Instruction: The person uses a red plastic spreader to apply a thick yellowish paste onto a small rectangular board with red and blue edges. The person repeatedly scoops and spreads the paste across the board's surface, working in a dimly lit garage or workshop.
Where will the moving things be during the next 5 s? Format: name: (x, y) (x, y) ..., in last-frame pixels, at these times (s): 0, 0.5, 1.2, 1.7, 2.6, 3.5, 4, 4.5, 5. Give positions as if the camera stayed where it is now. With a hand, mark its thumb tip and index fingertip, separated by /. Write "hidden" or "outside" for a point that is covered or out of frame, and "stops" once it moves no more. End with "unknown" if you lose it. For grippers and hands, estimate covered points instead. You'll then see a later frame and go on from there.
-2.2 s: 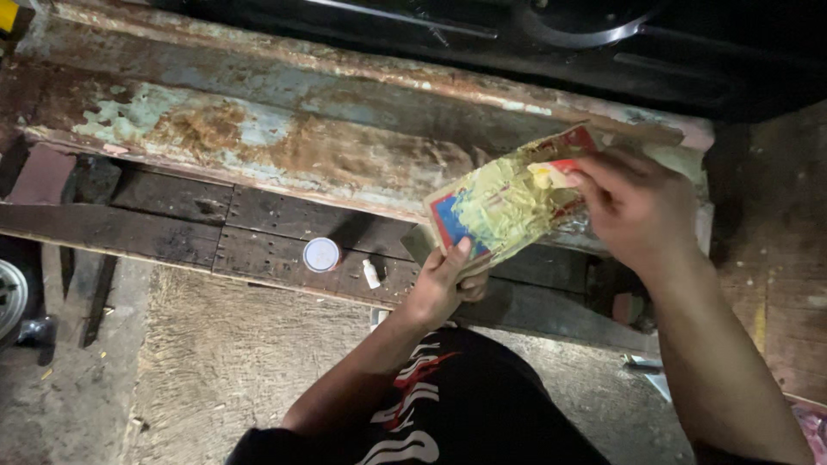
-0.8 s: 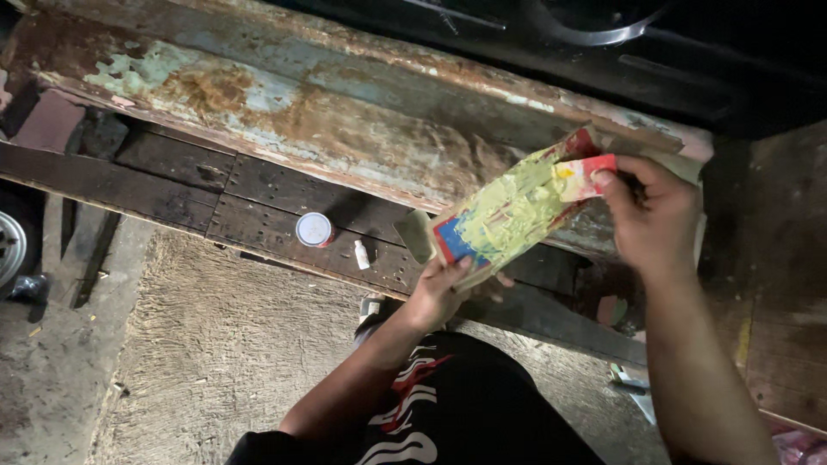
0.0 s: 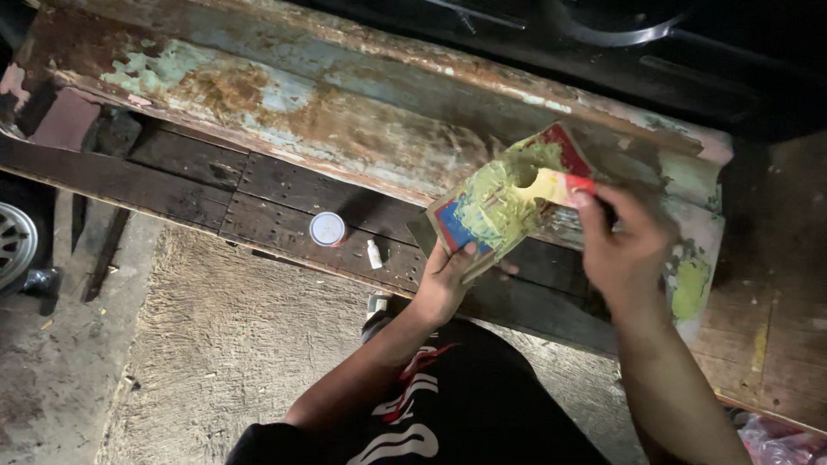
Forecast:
red and blue rectangular mixing board: (508, 203) (499, 206) (500, 207) (494, 212) (486, 259) (582, 274) (603, 276) (588, 267) (591, 270)
red plastic spreader: (563, 187) (567, 186) (525, 198) (509, 220) (549, 258) (659, 279) (668, 275) (640, 283) (616, 286)
left hand: (474, 244)/(485, 213) (466, 246)/(478, 217) (459, 242)/(480, 225) (455, 247)/(475, 227) (431, 269)/(458, 266) (535, 327)/(561, 313) (555, 339)/(584, 316) (549, 333)/(547, 321) (552, 330)/(552, 324)
right hand: (582, 192)/(590, 189) (584, 185)/(588, 175) (540, 201)/(537, 193) (523, 221)/(534, 212) (555, 264)/(559, 258) (672, 291)/(677, 289) (675, 286)/(680, 282) (650, 298)/(645, 286) (630, 312)/(629, 300)

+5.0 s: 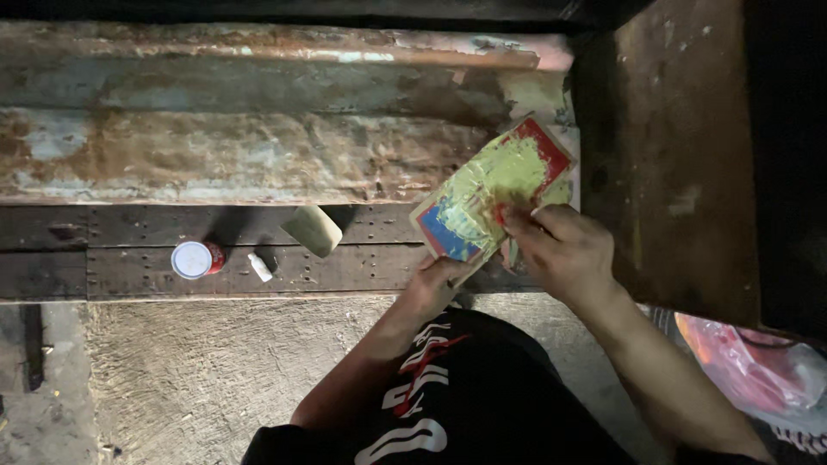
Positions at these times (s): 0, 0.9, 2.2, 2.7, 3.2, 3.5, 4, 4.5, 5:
red and blue rectangular mixing board: (492, 196) (506, 203) (506, 181) (506, 174) (502, 174) (505, 175) (477, 159) (504, 158) (519, 167)
red plastic spreader: (499, 212) (567, 182) (535, 209) (525, 207) (522, 210) (525, 218) (590, 208) (539, 200) (528, 201)
left hand: (475, 272)/(470, 267) (482, 278)/(485, 278) (468, 234)/(479, 234) (479, 231)/(494, 225) (467, 229)/(480, 224) (467, 231)/(479, 226) (447, 220)/(455, 216) (465, 232)/(478, 227) (475, 230)/(497, 233)
right hand: (522, 233)/(513, 222) (579, 184)/(593, 171) (542, 221)/(558, 223) (531, 227)/(531, 215) (526, 233)/(524, 222) (528, 242)/(524, 226) (590, 224)/(596, 231) (548, 218)/(546, 214) (532, 218)/(534, 216)

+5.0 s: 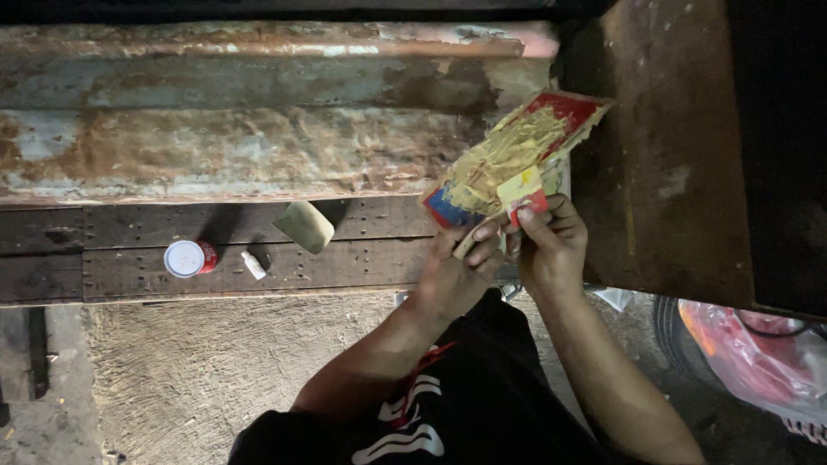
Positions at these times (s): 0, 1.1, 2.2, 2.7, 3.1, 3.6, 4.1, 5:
red and blue rectangular mixing board: (513, 160) (507, 163) (510, 158) (494, 147) (471, 142) (485, 148) (494, 153) (481, 166)
red plastic spreader: (523, 195) (576, 199) (564, 189) (539, 195) (530, 196) (576, 164) (560, 166) (525, 204)
left hand: (470, 224)/(492, 226) (453, 229)/(467, 219) (468, 224)/(480, 213) (470, 220)/(480, 213) (468, 226)/(476, 223) (472, 230)/(479, 223) (473, 232)/(482, 229) (479, 231)/(489, 226)
right hand: (527, 211)/(530, 210) (595, 202)/(594, 181) (583, 188)/(582, 171) (557, 193)/(557, 179) (548, 197)/(547, 183) (600, 161)/(596, 136) (578, 164)/(588, 129) (543, 198)/(541, 176)

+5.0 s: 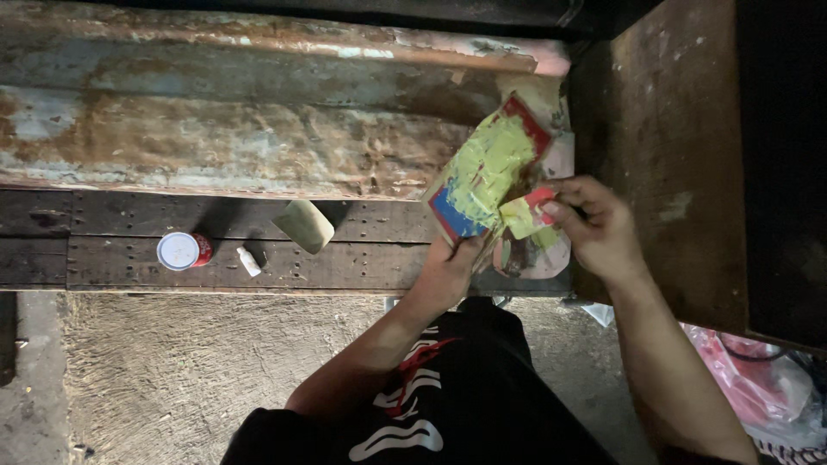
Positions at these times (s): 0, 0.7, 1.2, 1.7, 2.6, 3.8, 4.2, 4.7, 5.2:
red and blue rectangular mixing board: (488, 172) (446, 177) (458, 195) (450, 197) (467, 194) (457, 198) (460, 197) (456, 195) (460, 189)
red plastic spreader: (529, 212) (599, 210) (565, 228) (544, 228) (554, 228) (547, 228) (566, 231) (567, 242) (539, 235)
left hand: (483, 235)/(493, 231) (434, 237)/(435, 219) (429, 255)/(439, 255) (409, 259)/(411, 261) (425, 242)/(433, 230) (409, 237)/(429, 235) (411, 234)/(431, 232) (405, 238)/(425, 237) (422, 232)/(435, 218)
right hand: (547, 206)/(546, 185) (607, 224)/(608, 213) (577, 245)/(579, 234) (557, 248)/(558, 237) (559, 248)/(562, 237) (551, 243)/(555, 235) (573, 256)/(577, 239) (571, 261)/(565, 247) (548, 256)/(542, 241)

